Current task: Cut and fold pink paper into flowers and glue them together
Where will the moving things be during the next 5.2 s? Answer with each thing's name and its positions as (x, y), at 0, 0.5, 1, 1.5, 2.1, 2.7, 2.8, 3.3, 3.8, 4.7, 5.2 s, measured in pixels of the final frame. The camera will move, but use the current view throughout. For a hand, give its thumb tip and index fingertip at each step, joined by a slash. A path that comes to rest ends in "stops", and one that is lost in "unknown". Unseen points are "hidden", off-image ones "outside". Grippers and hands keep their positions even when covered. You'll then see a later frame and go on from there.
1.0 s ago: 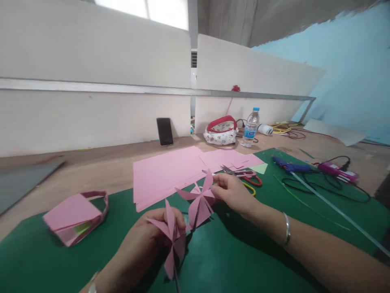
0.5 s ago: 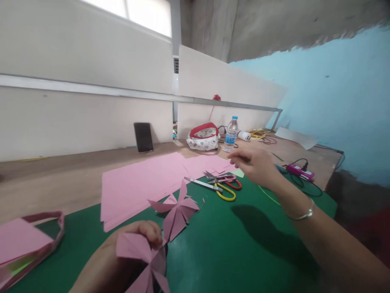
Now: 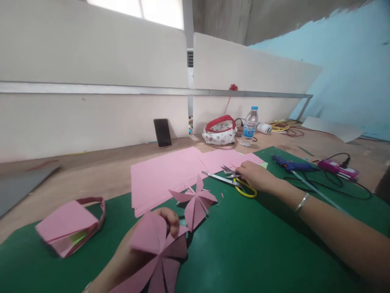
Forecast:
pink paper flower: (163, 243) (156, 242) (163, 247) (177, 256) (182, 256) (183, 265) (182, 264) (177, 266) (180, 268) stops
small pink thread snips: (233, 173) (216, 211) (210, 218) (212, 213) (209, 215) (208, 221) (207, 221) (209, 219) (212, 226) stops
right hand: (242, 176)/(240, 175) (226, 213)/(216, 204) (215, 222)/(211, 211) (219, 215)/(213, 205) (217, 219)/(211, 205) (218, 224)/(210, 211) (219, 224)/(210, 211) (221, 219)/(212, 210) (214, 223)/(228, 245) (212, 228)/(231, 242) (213, 228)/(230, 243)

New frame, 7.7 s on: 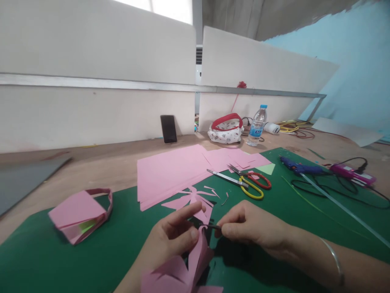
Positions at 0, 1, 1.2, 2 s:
pink paper flower: (186, 270) (167, 285) (178, 259) hidden
pink paper flower: (193, 198) (193, 198) (193, 198) (156, 189)
small pink thread snips: (216, 227) (273, 169) stops
right hand: (223, 237)/(230, 248) (181, 288)/(185, 290) (198, 254)/(200, 258) unknown

